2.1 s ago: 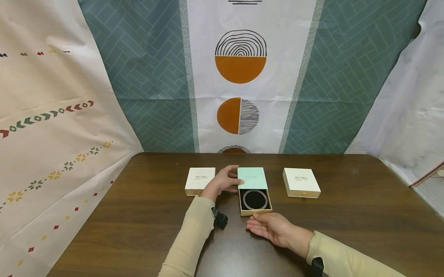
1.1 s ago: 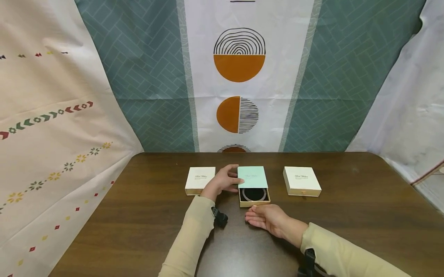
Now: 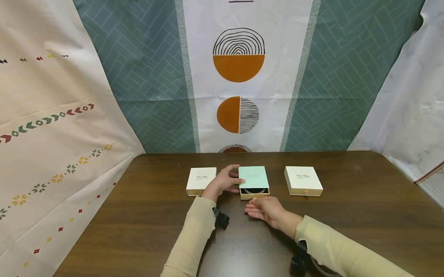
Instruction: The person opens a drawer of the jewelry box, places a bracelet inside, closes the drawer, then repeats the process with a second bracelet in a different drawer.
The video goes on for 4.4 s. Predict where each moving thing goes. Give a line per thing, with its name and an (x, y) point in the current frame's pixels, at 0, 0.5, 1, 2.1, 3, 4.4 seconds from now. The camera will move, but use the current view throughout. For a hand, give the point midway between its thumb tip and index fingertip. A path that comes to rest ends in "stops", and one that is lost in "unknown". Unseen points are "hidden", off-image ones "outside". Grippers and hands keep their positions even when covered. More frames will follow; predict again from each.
left hand: (240, 173) (240, 173) (241, 173) (241, 173) (240, 174) (267, 173)
right hand: (249, 202) (249, 200) (248, 199) (247, 197) (247, 197) (290, 157)

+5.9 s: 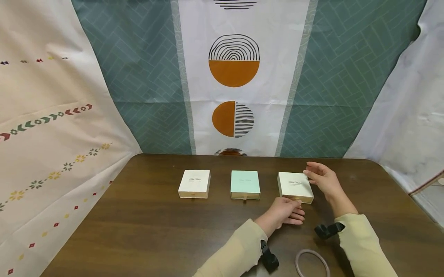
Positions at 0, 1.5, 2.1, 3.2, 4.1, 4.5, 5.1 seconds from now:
left hand: (301, 205) (303, 205) (302, 204) (302, 203) (304, 211) (304, 215) (306, 221)
right hand: (304, 166) (302, 180) stops

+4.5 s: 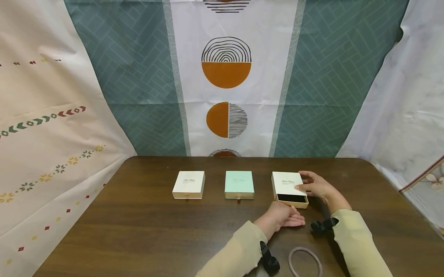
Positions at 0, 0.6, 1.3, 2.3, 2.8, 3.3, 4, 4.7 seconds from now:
left hand: (298, 214) (299, 219) (301, 224) (302, 229) (303, 231) (303, 232) (305, 232) (313, 238)

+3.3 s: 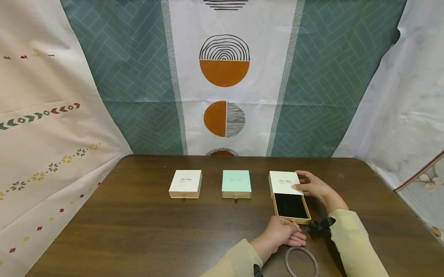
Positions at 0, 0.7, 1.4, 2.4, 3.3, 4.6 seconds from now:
left hand: (300, 232) (302, 231) (309, 237) (306, 257) (301, 251) (299, 255)

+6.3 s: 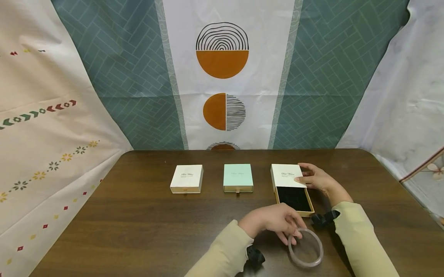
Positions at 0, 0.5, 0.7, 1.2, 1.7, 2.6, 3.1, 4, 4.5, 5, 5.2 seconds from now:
translucent bangle bracelet: (305, 248) (304, 234) (305, 230) (303, 220) (298, 211) (293, 198) stops
left hand: (301, 233) (296, 221) (296, 218) (293, 210) (288, 204) (285, 193) (285, 192) (287, 191) (290, 187) (292, 187) (288, 184)

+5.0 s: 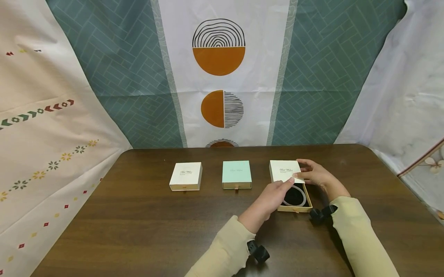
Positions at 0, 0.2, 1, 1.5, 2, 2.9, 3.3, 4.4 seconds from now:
left hand: (289, 183) (286, 180) (291, 190) (303, 204) (305, 213) (305, 220) (303, 215) (301, 213)

